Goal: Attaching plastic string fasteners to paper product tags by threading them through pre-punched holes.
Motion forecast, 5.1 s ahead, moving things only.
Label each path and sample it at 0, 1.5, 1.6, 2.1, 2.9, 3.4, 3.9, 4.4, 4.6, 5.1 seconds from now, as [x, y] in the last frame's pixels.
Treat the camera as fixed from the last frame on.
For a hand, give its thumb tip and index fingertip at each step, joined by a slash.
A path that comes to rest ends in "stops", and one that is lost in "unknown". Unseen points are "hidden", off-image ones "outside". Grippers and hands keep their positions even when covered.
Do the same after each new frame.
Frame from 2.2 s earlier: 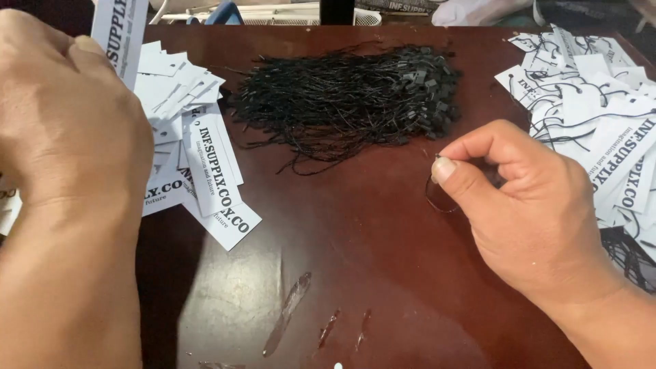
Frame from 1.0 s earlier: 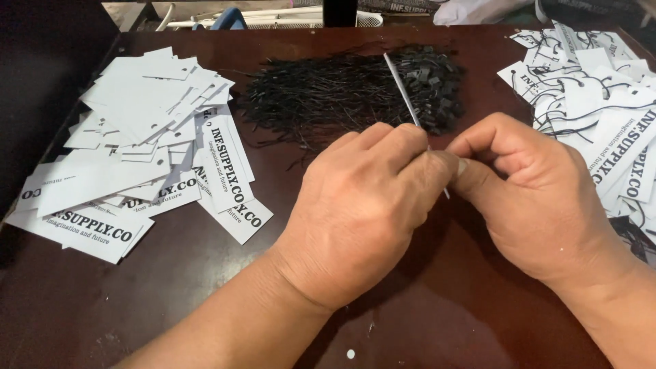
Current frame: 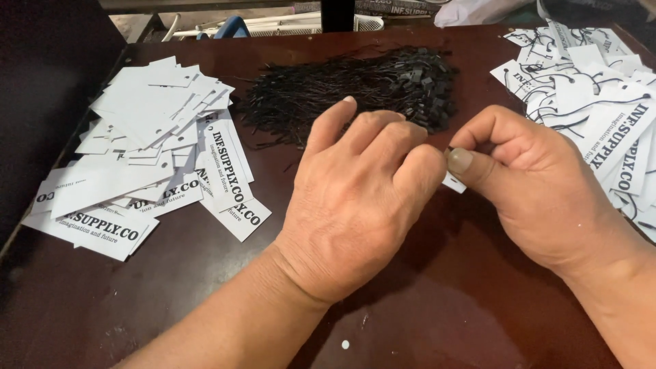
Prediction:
white printed paper tag: [451, 182] [439, 114] [432, 119] [464, 214] [480, 150] [510, 105] [513, 108] [510, 106] [524, 92] [524, 92]
black string fastener: [449, 150] hidden hidden hidden [473, 108] [565, 64] [542, 79] [562, 74] [537, 80] hidden
left hand: [422, 149]/[419, 172] [449, 154]/[465, 146] [436, 162]/[457, 134] [436, 168]/[433, 169] [387, 137]/[382, 150] [428, 199]/[421, 203] [444, 214]/[427, 218] [459, 207]/[443, 213] [476, 227]/[468, 224] [438, 191]/[436, 202]
right hand: [443, 155]/[456, 166] [467, 148]/[467, 153] [462, 154]/[461, 161] [462, 176]/[448, 176] [489, 129]/[505, 105] [521, 125]/[548, 90] [518, 140]/[528, 99] [507, 137]/[560, 80] [551, 137]/[598, 72] [457, 163]/[447, 151]

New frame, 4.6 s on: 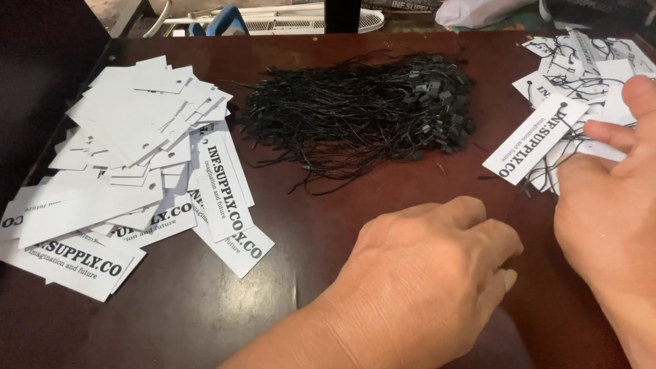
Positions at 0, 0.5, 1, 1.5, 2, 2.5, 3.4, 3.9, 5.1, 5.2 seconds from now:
black string fastener: hidden hidden hidden hidden hidden hidden hidden [452, 148] [464, 136] [463, 136]
left hand: [509, 270]/[496, 262] [470, 232]/[465, 242] [411, 168]/[419, 167] [379, 161]/[378, 165] [319, 138]/[340, 110] [398, 206]/[392, 214] [400, 209]/[393, 220] [400, 205]/[393, 221] [432, 214]/[437, 162] [439, 208]/[430, 160]
right hand: [583, 163]/[638, 93] [479, 188]/[467, 173] [513, 171]/[495, 160] [495, 176]/[483, 168] [446, 163]/[438, 131] [448, 164]/[440, 158] [464, 152]/[455, 151] [468, 148]/[471, 161] [480, 144]/[475, 138] [477, 145]/[472, 141]

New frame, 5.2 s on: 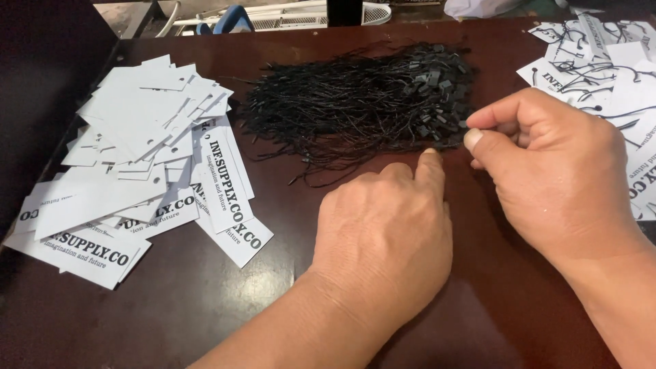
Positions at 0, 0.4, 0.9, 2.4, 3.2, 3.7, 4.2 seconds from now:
black string fastener: [462, 126] [466, 131] [491, 148] [487, 148] [478, 166] [486, 148] [484, 112]
left hand: [437, 199]/[428, 151] [421, 193]/[429, 138] [442, 190]/[426, 125] [456, 153]/[447, 157] [400, 125]/[389, 75] [477, 168]/[458, 164] [412, 120]/[402, 135]
right hand: [476, 135]/[471, 131] [479, 138]/[476, 131] [513, 121]/[507, 110] [507, 133]/[495, 116] [498, 115]/[508, 101] [498, 105]/[529, 88] [552, 94]/[564, 80]

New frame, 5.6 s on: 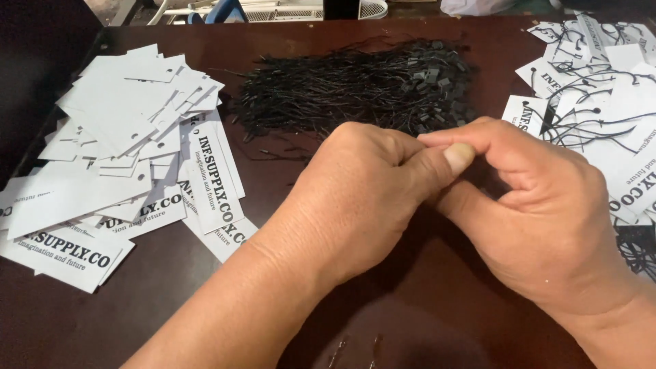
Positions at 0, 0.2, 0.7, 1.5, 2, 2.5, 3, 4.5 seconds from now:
black string fastener: hidden hidden hidden [428, 151] [444, 171] [441, 175] [436, 199] [432, 211]
left hand: [465, 150]/[421, 210] [457, 157]/[379, 202] [460, 157]/[376, 203] [420, 151]/[399, 185] [449, 146]/[393, 195] [452, 144]/[380, 193] [262, 59]/[250, 72] [125, 133]/[120, 125]
right hand: [426, 175]/[422, 148] [422, 180]/[422, 168] [426, 179]/[423, 177] [424, 176]/[429, 142] [424, 179]/[435, 177] [427, 177]/[430, 180] [445, 162]/[444, 181] [442, 167]/[440, 184]

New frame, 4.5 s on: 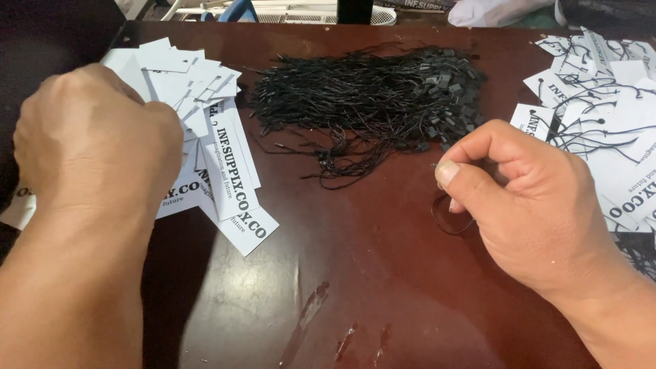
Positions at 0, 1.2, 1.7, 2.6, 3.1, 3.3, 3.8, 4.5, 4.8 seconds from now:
black string fastener: [439, 210] [438, 209] [455, 187] [437, 165] [442, 161] [435, 158] [432, 159] [425, 170] hidden
white printed paper tag: [125, 74] [279, 114] [396, 221] [454, 219] [434, 232] [433, 228] [428, 230] [455, 248] [449, 244]
left hand: [144, 122]/[139, 115] [245, 120]/[259, 117] [345, 187]/[372, 184] [433, 152]/[421, 160] [439, 152]/[436, 174] [431, 156]/[439, 163] [426, 163]/[438, 167] [422, 152]/[418, 183] [428, 170]/[433, 173]
right hand: [450, 169]/[447, 184] [450, 169]/[446, 182] [480, 140]/[475, 149] [442, 164]/[445, 183] [448, 164]/[453, 179] [444, 163]/[450, 177] [444, 163]/[446, 177] [431, 173]/[431, 186] [433, 167]/[434, 178]

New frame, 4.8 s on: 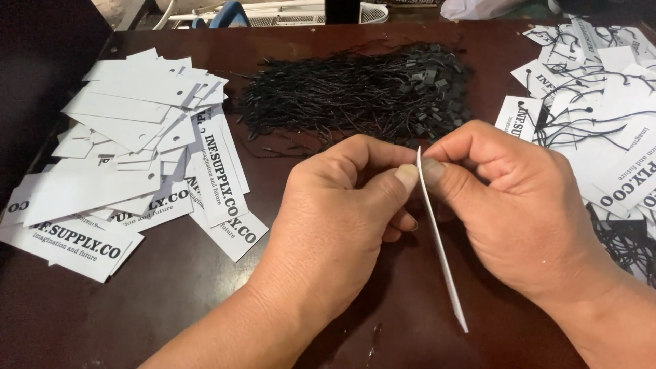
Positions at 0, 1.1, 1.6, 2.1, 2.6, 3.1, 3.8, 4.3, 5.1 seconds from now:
black string fastener: hidden hidden [402, 142] [415, 133] [469, 89] [509, 86] [567, 89] [573, 110] [593, 104]
white printed paper tag: [439, 241] [455, 246] [449, 182] [453, 178] [476, 130] [503, 115] [562, 125] [579, 128] [585, 105]
left hand: [414, 167]/[419, 171] [387, 167]/[390, 188] [363, 147]/[367, 159] [373, 139]/[362, 150] [365, 155]/[361, 161] [406, 187]/[399, 203] [452, 237]/[453, 226] [462, 251]/[472, 222] [435, 207]/[441, 204]
right hand: [421, 164]/[423, 175] [422, 204]/[399, 189] [456, 149]/[443, 148] [462, 148]/[477, 111] [491, 144]/[490, 102] [518, 128]/[514, 101] [577, 136]/[573, 107] [580, 140]/[591, 108] [484, 174]/[480, 154]

